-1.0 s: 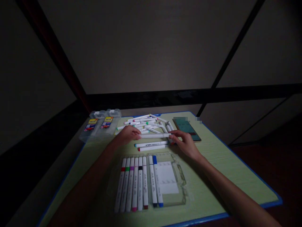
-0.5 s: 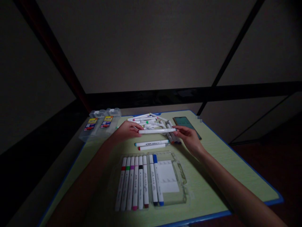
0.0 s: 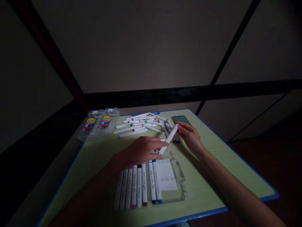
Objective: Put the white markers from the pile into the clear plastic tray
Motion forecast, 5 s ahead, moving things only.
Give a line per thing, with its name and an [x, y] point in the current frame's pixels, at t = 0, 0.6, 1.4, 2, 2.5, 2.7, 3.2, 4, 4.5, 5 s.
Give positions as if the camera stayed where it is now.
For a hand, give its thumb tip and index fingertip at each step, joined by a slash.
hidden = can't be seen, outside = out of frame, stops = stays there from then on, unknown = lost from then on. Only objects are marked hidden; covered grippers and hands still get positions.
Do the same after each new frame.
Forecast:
white marker with pale grey ends: [169, 139] [166, 159] [164, 171] [165, 169] [162, 170] [160, 171] [160, 171] [162, 175] stops
left hand: [162, 157]/[168, 147] [168, 188]/[165, 191] [174, 213]/[167, 212] [180, 218]/[171, 214] [171, 215]/[165, 217] [163, 219]/[162, 218] [168, 213]/[162, 212] [139, 188]/[161, 166] [139, 184]/[160, 169] [142, 178]/[159, 170]
right hand: [177, 126]/[176, 124] [165, 140]/[163, 138] [157, 149]/[161, 152] [159, 147]/[157, 147] [158, 149]/[156, 150] [158, 151]/[156, 151] [158, 151]/[156, 151] [156, 153]/[155, 152] stops

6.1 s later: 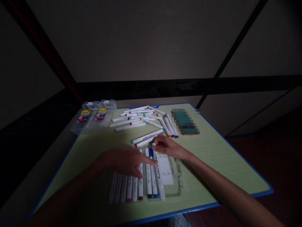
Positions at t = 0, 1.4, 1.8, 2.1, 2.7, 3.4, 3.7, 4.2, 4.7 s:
white marker with pale grey ends: [158, 170] [156, 137] [153, 136] [151, 139] [150, 141] [149, 142] [148, 142] stops
left hand: [141, 178]/[156, 164] [146, 148]/[149, 141] [140, 142]/[144, 137] [137, 143]/[140, 142] [136, 142]/[139, 141] [135, 142]/[137, 141] [138, 141]/[137, 138] [125, 129]/[127, 128] [126, 131]/[129, 129]
right hand: [151, 149]/[156, 147] [167, 126]/[171, 127] [163, 133]/[168, 132] [162, 137]/[167, 137] [161, 142]/[165, 141] [161, 142]/[161, 143] [162, 142]/[162, 142] [162, 139]/[162, 141] [162, 139]/[162, 142]

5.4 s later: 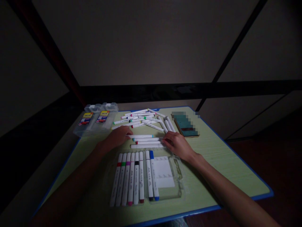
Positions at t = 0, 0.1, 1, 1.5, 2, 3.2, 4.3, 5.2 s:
white marker with light blue ends: [140, 136] [140, 137] [147, 127] [152, 132] [148, 132] [157, 165] stops
white marker with teal and orange ends: [148, 139] [154, 139] stops
left hand: [129, 137]/[131, 137] [129, 137]/[131, 137] [139, 130]/[142, 128] [141, 132]/[141, 128] [136, 124]/[131, 120] [156, 149]/[155, 146] [156, 152]/[156, 148] [156, 152]/[156, 148]
right hand: [163, 141]/[163, 144] [163, 140]/[163, 144] [163, 136]/[165, 130] [166, 132]/[168, 131] [161, 142]/[162, 137] [157, 207]/[166, 209] [159, 211]/[165, 211] [160, 212]/[165, 211]

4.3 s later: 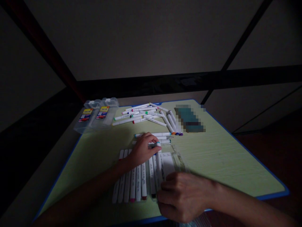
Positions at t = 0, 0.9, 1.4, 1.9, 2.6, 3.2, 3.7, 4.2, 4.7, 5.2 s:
white marker with light blue ends: [159, 166] [160, 165] [160, 166] [160, 166] [159, 165] [160, 162] [155, 150] [152, 130] stops
left hand: [158, 148]/[158, 144] [159, 148]/[159, 144] [158, 148]/[157, 145] [158, 149]/[157, 145] [158, 148]/[157, 145] [156, 143]/[155, 141] [145, 128]/[148, 130] [134, 121]/[135, 123] [139, 130]/[137, 128] [138, 131]/[138, 127]
right hand: [162, 208]/[169, 208] [163, 209]/[169, 209] [163, 213]/[166, 209] [164, 210]/[166, 208] [162, 209]/[170, 205] [163, 215]/[173, 202] [161, 188]/[169, 180] [169, 139]/[168, 137] [172, 130]/[170, 129] [169, 133]/[167, 130]

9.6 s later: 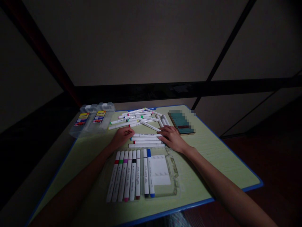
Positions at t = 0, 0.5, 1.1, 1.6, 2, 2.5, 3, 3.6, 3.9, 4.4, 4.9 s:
white marker with brown end: [151, 127] [151, 128] [152, 129] [153, 131] [149, 129] [150, 129] [148, 132] [148, 141] [148, 142] [149, 147] [151, 152]
left hand: [134, 133]/[134, 135] [134, 133]/[134, 135] [135, 133]/[135, 135] [134, 133]/[135, 135] [135, 129]/[136, 128] [138, 130]/[139, 124] [138, 129]/[138, 125] [140, 131]/[141, 128] [141, 132]/[142, 130] [143, 136]/[145, 134] [147, 141]/[149, 138]
right hand: [159, 138]/[156, 134] [159, 139]/[157, 135] [165, 133]/[161, 134] [163, 135]/[159, 134] [162, 137]/[159, 136] [163, 139]/[160, 138] [160, 144]/[160, 145] [155, 154]/[161, 159] [154, 158]/[160, 163] [152, 166]/[160, 171] [151, 177]/[158, 180]

